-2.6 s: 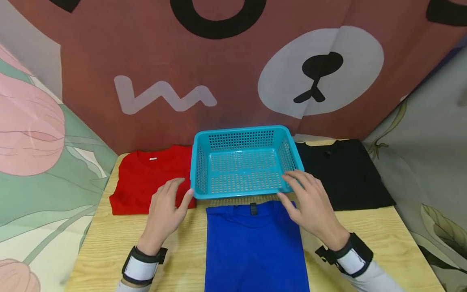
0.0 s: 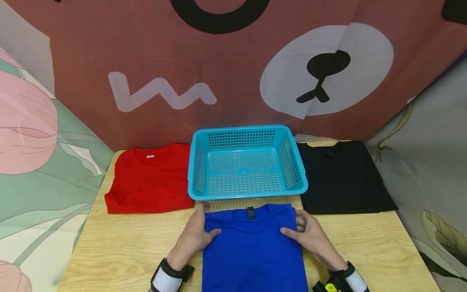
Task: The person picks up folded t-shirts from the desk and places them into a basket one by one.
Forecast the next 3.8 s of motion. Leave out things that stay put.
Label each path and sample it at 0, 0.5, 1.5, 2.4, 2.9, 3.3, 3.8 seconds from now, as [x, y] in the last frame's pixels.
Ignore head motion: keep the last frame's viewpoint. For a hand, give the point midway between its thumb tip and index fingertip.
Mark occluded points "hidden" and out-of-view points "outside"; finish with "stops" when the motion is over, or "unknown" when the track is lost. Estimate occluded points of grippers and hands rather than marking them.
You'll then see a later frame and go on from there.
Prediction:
blue folded t-shirt: [253, 251] [253, 251] [252, 249] [250, 233] [250, 215] [249, 199] [245, 180]
left hand: [216, 217] [211, 229] [218, 225] [206, 210] [203, 188] [200, 171] [199, 150]
right hand: [287, 221] [285, 229] [280, 220] [295, 201] [297, 182] [297, 163] [290, 143]

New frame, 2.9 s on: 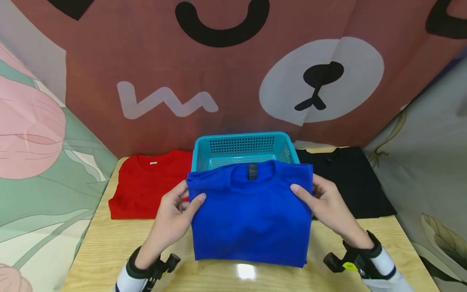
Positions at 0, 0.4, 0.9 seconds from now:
blue folded t-shirt: [251, 214] [250, 199] [246, 181]
left hand: [205, 190] [202, 174] [201, 154]
right hand: [296, 184] [295, 166] [288, 146]

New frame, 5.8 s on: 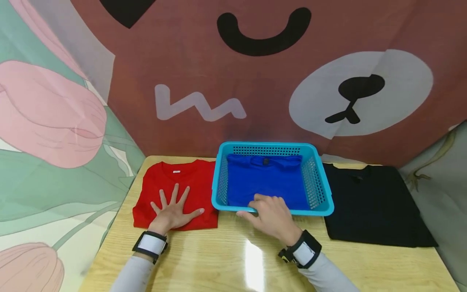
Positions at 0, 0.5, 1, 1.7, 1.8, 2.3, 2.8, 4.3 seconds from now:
red folded t-shirt: [176, 195] [176, 203] [177, 215] [176, 225] [177, 228] [177, 237] [182, 248] [224, 268]
left hand: [196, 199] [196, 209] [196, 219] [197, 231] [197, 234] [199, 244] [205, 258] outside

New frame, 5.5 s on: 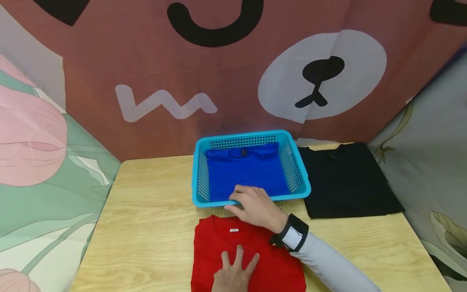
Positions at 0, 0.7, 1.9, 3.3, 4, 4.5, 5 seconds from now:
red folded t-shirt: [247, 259] [246, 259] [247, 255] [248, 259] [249, 219] [248, 190] [247, 170]
left hand: [258, 282] [230, 236] [211, 230] [209, 240] [201, 203] [202, 171] [205, 150]
right hand: [229, 207] [254, 229] [280, 222] [290, 239] [298, 201] [297, 167] [290, 143]

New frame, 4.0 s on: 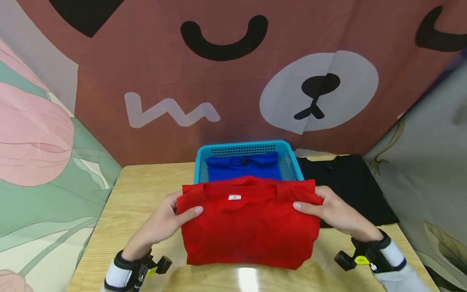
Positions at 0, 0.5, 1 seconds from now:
red folded t-shirt: [250, 222] [249, 194] [248, 175]
left hand: [204, 205] [205, 174] [208, 154]
right hand: [298, 206] [297, 172] [290, 150]

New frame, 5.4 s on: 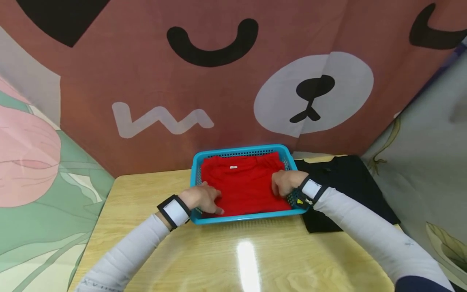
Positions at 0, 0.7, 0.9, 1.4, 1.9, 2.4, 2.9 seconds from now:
black folded t-shirt: [349, 188] [349, 188] [349, 188] [349, 196] [349, 200] [349, 204] [353, 216]
left hand: [222, 206] [251, 224] [249, 222] stops
right hand: [282, 197] [309, 181] [320, 183] [328, 191] unknown

